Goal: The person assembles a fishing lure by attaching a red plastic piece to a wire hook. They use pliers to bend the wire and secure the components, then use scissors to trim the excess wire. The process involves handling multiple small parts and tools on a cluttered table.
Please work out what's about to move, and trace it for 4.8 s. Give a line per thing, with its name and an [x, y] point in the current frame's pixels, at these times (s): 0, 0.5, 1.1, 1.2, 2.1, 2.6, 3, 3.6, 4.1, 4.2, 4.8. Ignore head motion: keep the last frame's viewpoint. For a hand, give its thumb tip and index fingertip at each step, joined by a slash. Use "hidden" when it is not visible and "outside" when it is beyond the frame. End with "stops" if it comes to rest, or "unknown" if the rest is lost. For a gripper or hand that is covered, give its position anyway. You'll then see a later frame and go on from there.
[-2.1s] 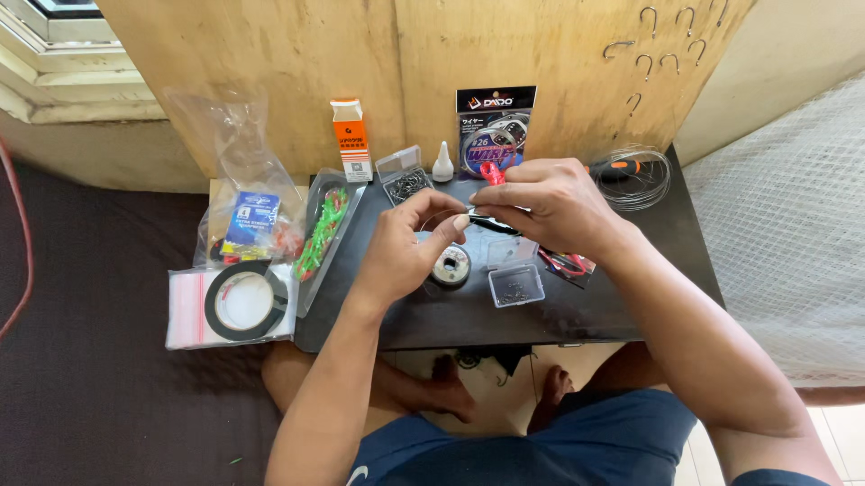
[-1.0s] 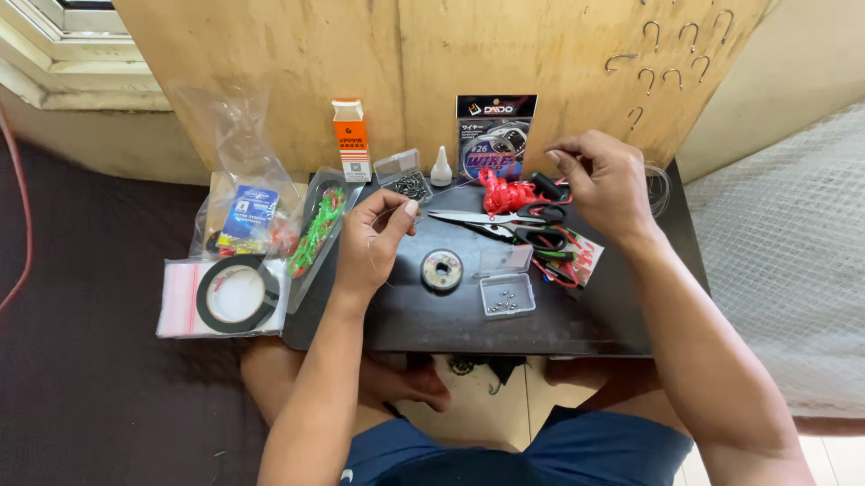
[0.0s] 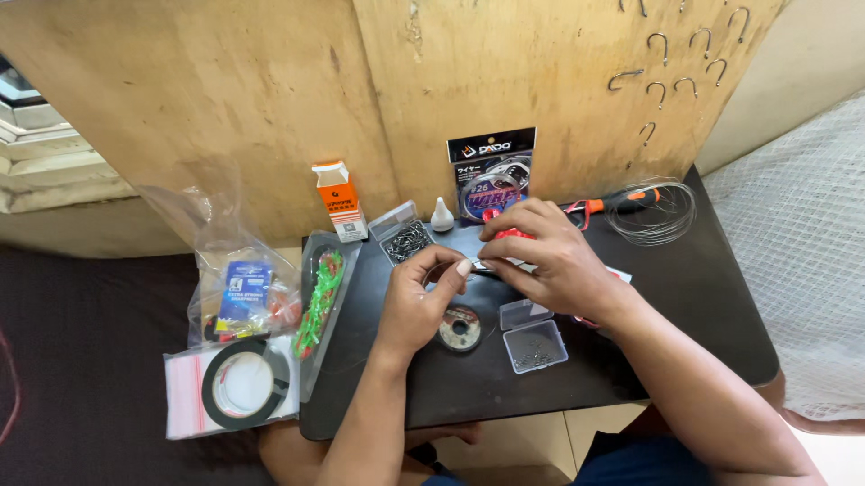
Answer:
metal fishing hook with thin wire leader: [472, 263] [486, 248] [506, 229] [504, 227] [499, 231] [510, 242] [501, 233] [527, 221] [556, 189] [541, 207] [523, 248]
left hand: [466, 265]/[470, 268] [483, 259]/[470, 218] [498, 227]/[503, 233] [496, 230]/[502, 228] [491, 234]/[488, 249] [506, 241]/[502, 256] [484, 229]/[484, 260] [486, 235]/[487, 249] [347, 223]/[364, 218] [318, 227]/[333, 224] [429, 248]/[438, 242]
right hand: [483, 261]/[484, 259] [497, 237]/[493, 236] [517, 232]/[512, 224] [516, 232]/[513, 224] [533, 212]/[531, 214] [515, 239]/[511, 225] [522, 235]/[521, 237] [534, 218]/[536, 220] [570, 186]/[570, 183] [550, 199]/[551, 197] [530, 247]/[530, 242]

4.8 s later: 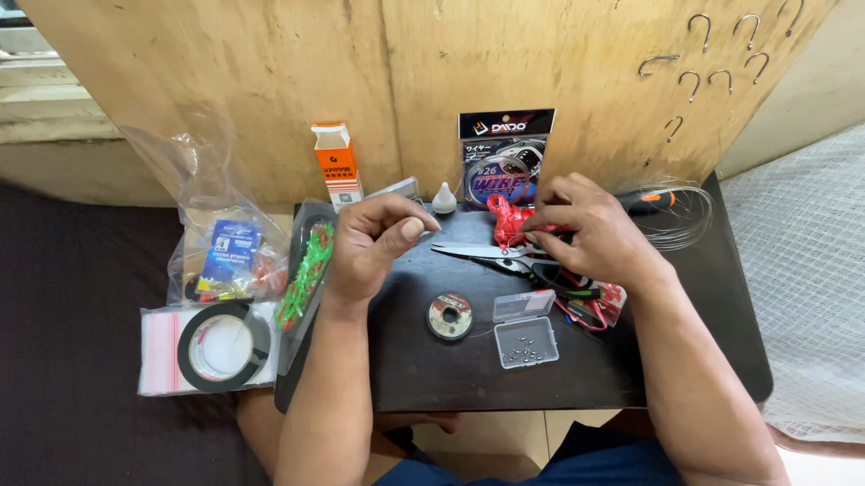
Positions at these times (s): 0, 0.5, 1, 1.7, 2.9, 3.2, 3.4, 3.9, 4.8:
metal fishing hook with thin wire leader: [522, 234] [514, 243] [505, 253] [541, 198] [461, 221] [478, 204] hidden hidden hidden
left hand: [420, 223]/[432, 218] [381, 210]/[399, 212] [504, 252]/[509, 249] [442, 198]/[448, 195] [457, 214]/[462, 206] [441, 197]/[445, 191] [424, 222]/[415, 223] [415, 227]/[407, 228] [402, 204]/[393, 208]
right hand: [530, 233]/[530, 229] [526, 245]/[525, 239] [508, 261]/[504, 223] [547, 198]/[549, 209] [467, 226]/[462, 217] [485, 203]/[483, 202] [519, 184]/[514, 183] [511, 196]/[508, 192] [511, 195]/[508, 192]

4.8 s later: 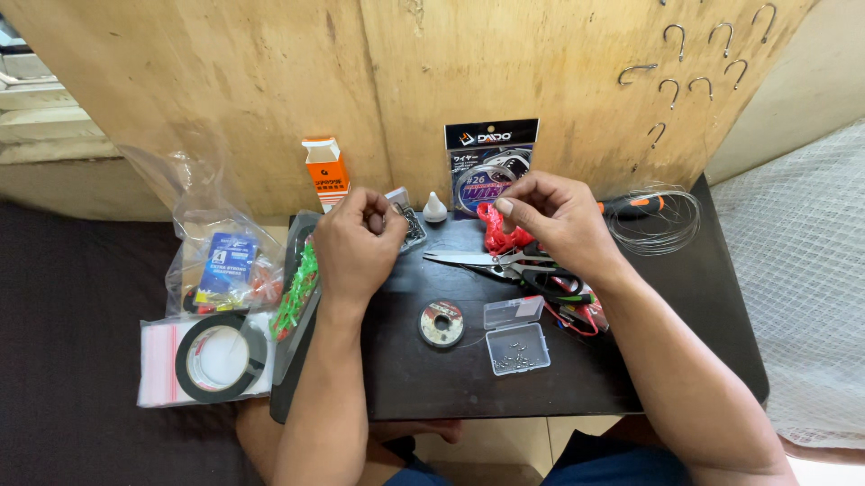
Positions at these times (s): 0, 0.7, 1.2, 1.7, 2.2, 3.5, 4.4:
small dark metal swivel: hidden [455, 214] [463, 211] [460, 209] [410, 197] [456, 225] hidden
left hand: [392, 214]/[383, 218] [451, 221]/[451, 222] [454, 215]/[466, 216] [447, 209]/[459, 208] [407, 201]/[407, 194] [468, 247]/[468, 225] [400, 268]/[415, 217]
right hand: [498, 203]/[495, 200] [482, 213]/[477, 209] [486, 212]/[486, 206] [484, 213]/[488, 216] [495, 193]/[494, 192] [466, 222]/[461, 213] [558, 280]/[560, 253]

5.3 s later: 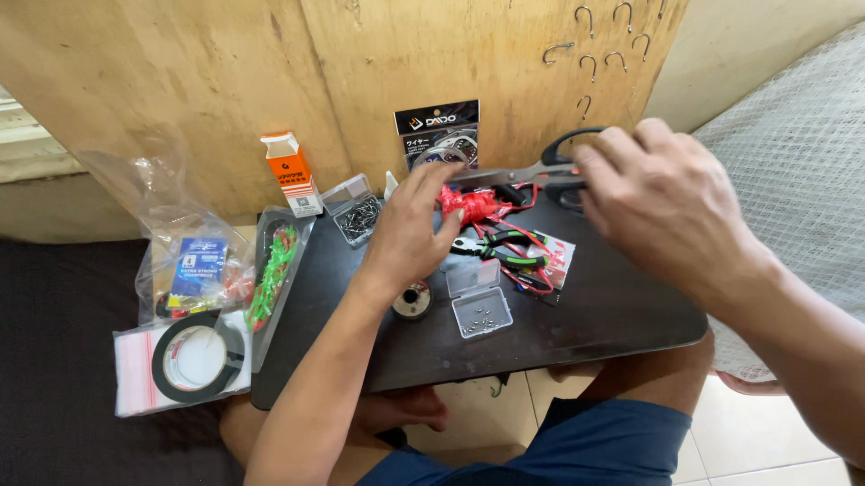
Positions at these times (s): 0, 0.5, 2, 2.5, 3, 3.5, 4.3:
black-handled scissors: [532, 174] [592, 173] [544, 222] [547, 221] [546, 226] [538, 225] [530, 213]
short red plastic strip: hidden hidden [503, 151] [505, 150] [463, 159] [443, 191] [455, 220]
left hand: [457, 211]/[462, 166] [515, 234]/[517, 234] [498, 172]/[495, 162] [498, 170]/[498, 161] [464, 182]/[463, 170] [448, 206]/[443, 197] [449, 220]/[460, 203]
right hand: [584, 179]/[591, 163] [618, 212]/[609, 216] [558, 256]/[578, 228] [562, 252]/[577, 232] [575, 262]/[586, 235] [567, 262]/[575, 235] [466, 189]/[466, 184]

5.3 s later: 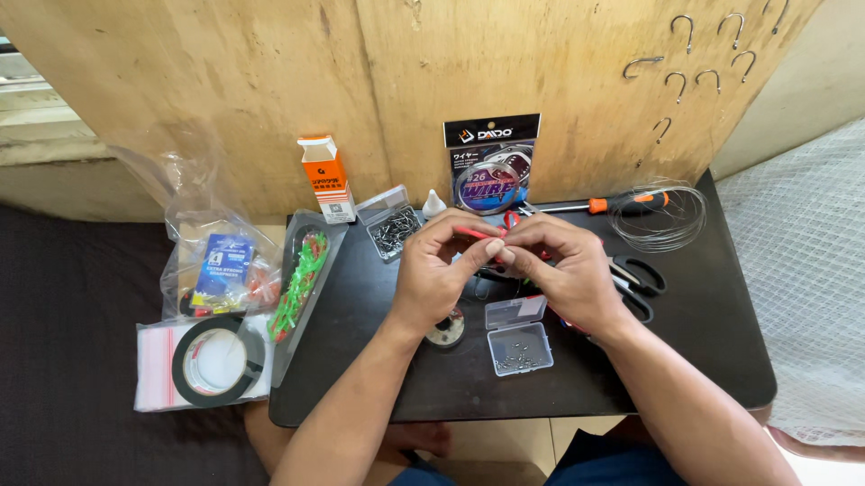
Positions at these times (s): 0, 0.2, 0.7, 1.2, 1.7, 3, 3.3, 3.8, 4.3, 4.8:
short red plastic strip: [487, 238] [487, 239] [500, 236] [506, 238] [502, 242] [505, 252] [510, 256] [508, 251] [503, 267] [503, 267]
left hand: [500, 240]/[498, 227] [496, 237]/[497, 225] [498, 240]/[497, 224] [507, 250]/[499, 239] [499, 243]/[504, 236] [500, 249]/[504, 249] [505, 250]/[508, 247] [507, 253]/[506, 260] [501, 246]/[501, 251] [501, 251]/[497, 253]
right hand: [499, 250]/[499, 248] [505, 241]/[496, 244] [499, 250]/[495, 246] [499, 251]/[502, 238] [501, 249]/[502, 231] [511, 237]/[508, 233] [512, 244]/[517, 240] [509, 239]/[510, 250] [503, 249]/[511, 254] [507, 250]/[509, 239]

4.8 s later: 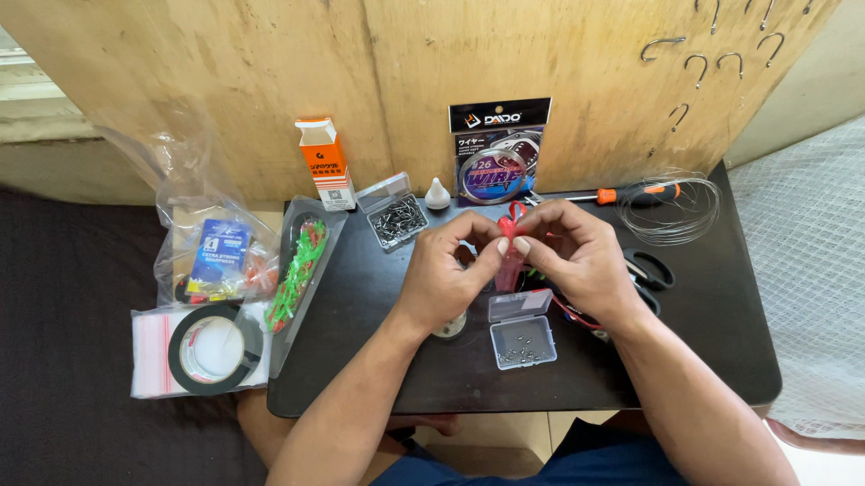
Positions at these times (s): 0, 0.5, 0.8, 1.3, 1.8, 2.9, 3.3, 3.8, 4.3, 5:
short red plastic strip: [510, 258] [505, 250] [504, 245] [513, 225] [517, 218] [500, 240] [497, 240] [496, 246] stops
left hand: [508, 242]/[504, 244] [497, 228]/[499, 229] [494, 223]/[493, 224] [505, 240]/[497, 234] [514, 248]/[505, 237] [509, 240]/[502, 226] [494, 227]/[486, 209] [504, 239]/[496, 230] [509, 245]/[505, 237] [502, 241]/[498, 235]
right hand: [514, 241]/[516, 229] [510, 243]/[515, 210] [512, 242]/[517, 231] [528, 222]/[534, 215] [516, 239]/[522, 231] [503, 255]/[513, 247] [504, 257]/[512, 249] [502, 256]/[505, 233] [528, 229]/[537, 220] [532, 228]/[533, 205]

